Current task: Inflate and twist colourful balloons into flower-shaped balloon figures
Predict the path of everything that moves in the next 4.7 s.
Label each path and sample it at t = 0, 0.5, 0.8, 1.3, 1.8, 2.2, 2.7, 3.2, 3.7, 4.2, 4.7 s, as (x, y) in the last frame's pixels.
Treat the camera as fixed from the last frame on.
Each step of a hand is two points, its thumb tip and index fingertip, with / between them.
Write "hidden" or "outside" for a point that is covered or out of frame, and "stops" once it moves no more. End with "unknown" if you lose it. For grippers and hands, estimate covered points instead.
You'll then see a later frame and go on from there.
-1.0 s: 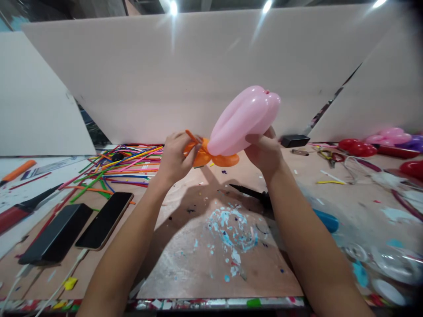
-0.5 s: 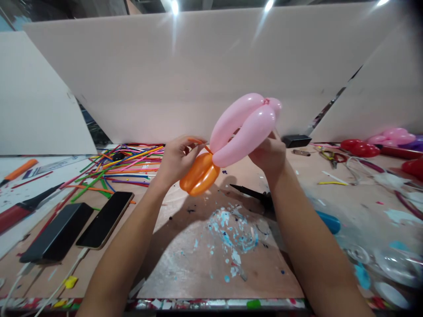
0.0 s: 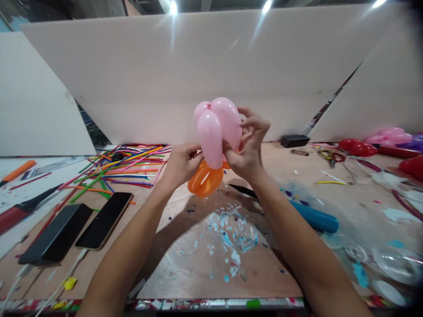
pink and orange balloon flower: (214, 141) (214, 139) (198, 132) (161, 122) (190, 130) (192, 132) (180, 145) (176, 140) (202, 144) (202, 144) (190, 132)
red and yellow scissors: (330, 157) (330, 157) (330, 157) (330, 157) (330, 157) (330, 157) (330, 157) (330, 157) (330, 157) (322, 142) (315, 128)
left hand: (205, 153)/(212, 154) (209, 152)/(215, 144) (201, 142)/(191, 135) (164, 127)/(149, 124) (191, 138)/(179, 133) (200, 146)/(190, 145) (202, 149)/(203, 151) (186, 144)/(187, 142) (216, 155)/(216, 154) (218, 152)/(218, 155) (207, 142)/(207, 142)
right hand: (219, 142)/(233, 116) (216, 146)/(211, 144) (212, 146)/(211, 149) (214, 162)/(218, 168) (204, 166)/(203, 168) (204, 152)/(207, 156) (204, 172)/(198, 170) (229, 188)/(230, 195) (284, 140)/(283, 141) unknown

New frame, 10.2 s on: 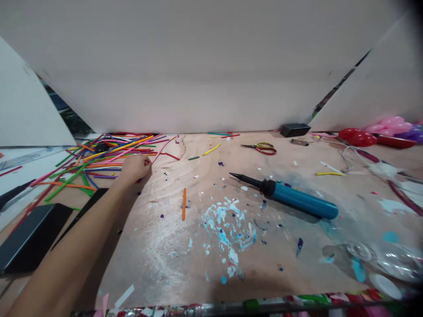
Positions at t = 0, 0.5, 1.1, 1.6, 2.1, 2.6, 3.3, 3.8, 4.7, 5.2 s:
black smartphone: (89, 204) (89, 204) (89, 204) (92, 217) (138, 235) (230, 225) (226, 236) (239, 256) (225, 243) (224, 242)
uninflated pink balloon: (161, 151) (178, 165) (164, 185) (161, 190) stops
short orange balloon scrap: (184, 203) (184, 203) (182, 209) (255, 147) stops
left hand: (152, 166)/(150, 165) (178, 191)/(185, 196) (168, 182)/(169, 172) (108, 213)/(90, 192) (166, 210)/(142, 168) (205, 196)/(211, 180) (202, 226)/(210, 179) (193, 243)/(215, 183) (205, 238)/(210, 181) (205, 235)/(208, 181)

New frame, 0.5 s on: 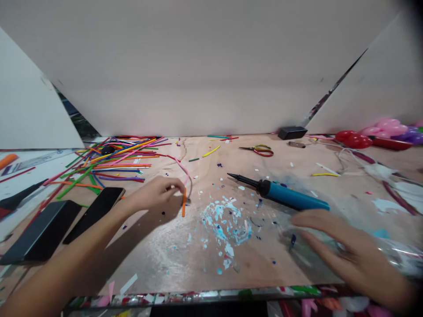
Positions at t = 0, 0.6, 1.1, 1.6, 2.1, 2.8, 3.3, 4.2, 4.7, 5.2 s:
black smartphone: (98, 211) (98, 211) (102, 210) (152, 206) (214, 201) (212, 205) (218, 211) (212, 211) stops
uninflated pink balloon: (178, 165) (166, 183) (163, 187) stops
short orange balloon scrap: (184, 204) (182, 205) (249, 149) stops
left hand: (179, 190)/(185, 194) (170, 181)/(171, 172) (114, 210)/(97, 190) (167, 204)/(147, 168) (202, 192)/(208, 178) (199, 219)/(207, 177) (191, 231)/(211, 180) (201, 229)/(207, 180) stops
right hand: (302, 241)/(292, 228) (189, 194)/(189, 194) (231, 169)/(232, 152) (181, 246)/(176, 204) (220, 198)/(206, 206) (219, 233)/(205, 208) (229, 237)/(208, 213) (218, 240)/(206, 212) stops

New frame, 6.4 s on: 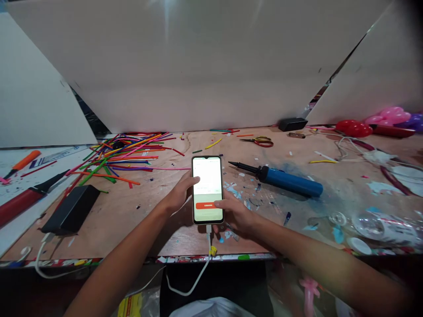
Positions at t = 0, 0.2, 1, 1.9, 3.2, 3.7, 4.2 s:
left hand: (202, 177)/(208, 170) (198, 172)/(206, 176) (198, 171)/(211, 177) (202, 174)/(210, 173) (202, 185)/(210, 167) stops
right hand: (212, 204)/(202, 195) (211, 202)/(203, 195) (213, 192)/(201, 201) (218, 184)/(199, 190) (220, 184)/(203, 189) (220, 184)/(200, 187) (220, 184)/(200, 186)

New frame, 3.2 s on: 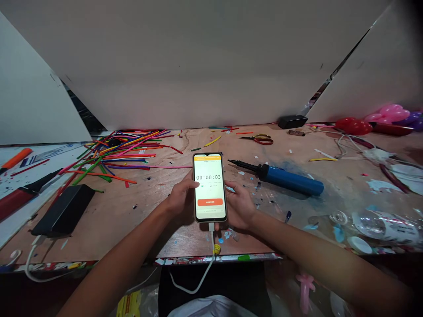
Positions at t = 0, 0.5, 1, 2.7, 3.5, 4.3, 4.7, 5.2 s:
black smartphone: (210, 187) (210, 187) (210, 188) (120, 201) stops
blue and black balloon pump: (280, 177) (280, 177) (280, 177) (280, 177) (232, 163) (219, 177) (217, 197) (218, 194)
uninflated pink balloon: (169, 167) (169, 167) (169, 167) (169, 167) (195, 142) (201, 140) (198, 142) (202, 147)
left hand: (201, 185)/(209, 166) (202, 188)/(210, 168) (202, 188)/(208, 169) (128, 181)/(122, 178) (206, 116)/(206, 118) (210, 120)/(207, 120) (212, 123)/(210, 123) (215, 127)/(211, 128)
right hand: (220, 183)/(201, 189) (219, 184)/(199, 187) (219, 184)/(199, 186) (268, 189)/(254, 190) (212, 122)/(211, 131) (208, 133)/(208, 139) (209, 145)/(210, 154) (211, 149)/(213, 160)

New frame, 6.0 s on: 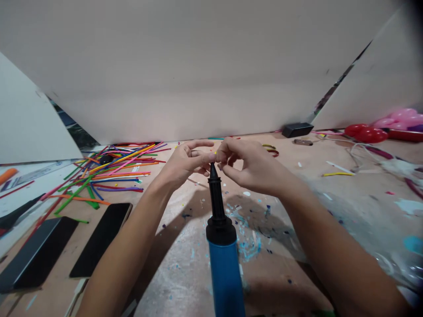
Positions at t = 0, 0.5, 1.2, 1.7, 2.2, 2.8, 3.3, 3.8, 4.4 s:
blue and black balloon pump: (223, 254) (223, 254) (223, 254) (223, 254) (223, 254) (228, 265) (225, 265) (224, 257) (209, 191)
uninflated pink balloon: (213, 159) (215, 159) (219, 158) (219, 158) (220, 160) (221, 160) (219, 166) (221, 165) (178, 138)
left hand: (218, 156)/(215, 146) (221, 155)/(215, 141) (218, 166)/(222, 153) (215, 163)/(221, 156) (216, 167)/(218, 161) (214, 170)/(210, 171) (209, 181)/(201, 182) (228, 160)/(229, 181) (195, 138)/(193, 145)
right hand: (221, 165)/(223, 164) (221, 165)/(228, 160) (226, 164)/(238, 163) (226, 164)/(241, 164) (231, 166)/(236, 164) (230, 169)/(244, 174) (229, 178)/(244, 185) (226, 172)/(232, 171) (208, 179)/(200, 190)

